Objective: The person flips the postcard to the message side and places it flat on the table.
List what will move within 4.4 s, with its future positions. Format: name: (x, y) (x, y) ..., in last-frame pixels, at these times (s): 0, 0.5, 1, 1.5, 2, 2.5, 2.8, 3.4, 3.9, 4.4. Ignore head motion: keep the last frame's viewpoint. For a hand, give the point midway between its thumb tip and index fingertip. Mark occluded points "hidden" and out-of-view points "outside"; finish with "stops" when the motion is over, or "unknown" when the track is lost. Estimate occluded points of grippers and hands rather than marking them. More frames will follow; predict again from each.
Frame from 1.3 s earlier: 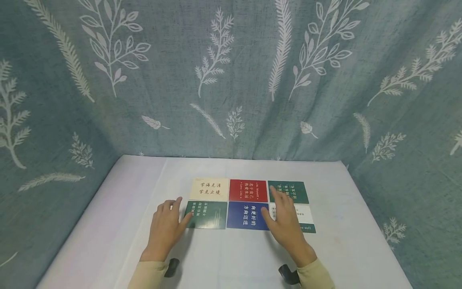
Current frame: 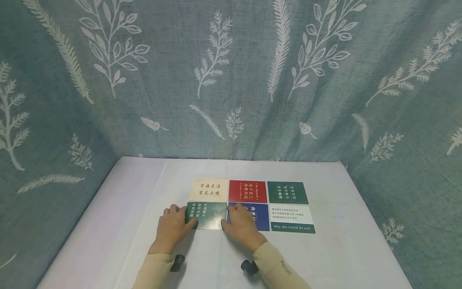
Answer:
left hand: (185, 214) (184, 213) (183, 210) (181, 205) (182, 205) (179, 205) (180, 206) stops
right hand: (220, 213) (220, 212) (220, 211) (223, 207) stops

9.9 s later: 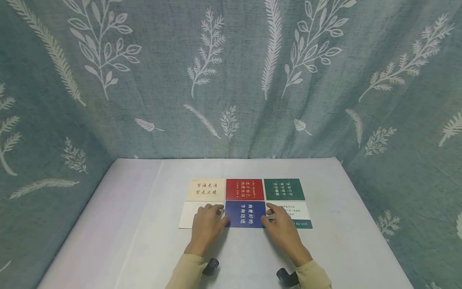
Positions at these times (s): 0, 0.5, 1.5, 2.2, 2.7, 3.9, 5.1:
blue postcard with white back: (245, 214) (245, 214) (246, 214) (250, 205) (251, 208) stops

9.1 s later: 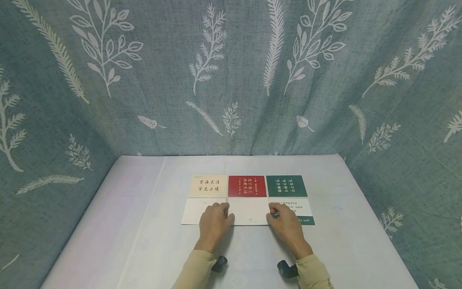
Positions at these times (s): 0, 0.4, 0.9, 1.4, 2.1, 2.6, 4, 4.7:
left hand: (223, 211) (224, 210) (223, 211) (224, 208) (247, 207) (262, 210) (266, 215) (267, 214)
right hand: (263, 210) (263, 211) (263, 210) (264, 210) (289, 206) (300, 211) (304, 209) (307, 209)

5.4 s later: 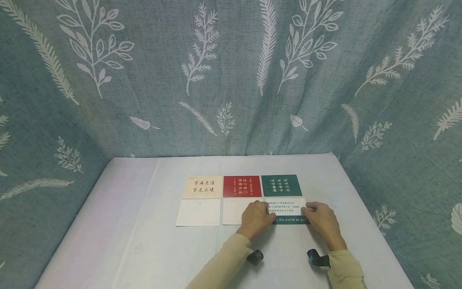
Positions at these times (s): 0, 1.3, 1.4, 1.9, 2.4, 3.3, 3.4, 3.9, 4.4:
white postcard with green stripe: (286, 210) (289, 211) (289, 210) (290, 208) (290, 207) (285, 205) (285, 205) (284, 202) (283, 200)
left hand: (264, 217) (265, 207) (266, 205) (265, 203) (265, 204) (258, 205) (258, 205) (257, 201) (256, 199)

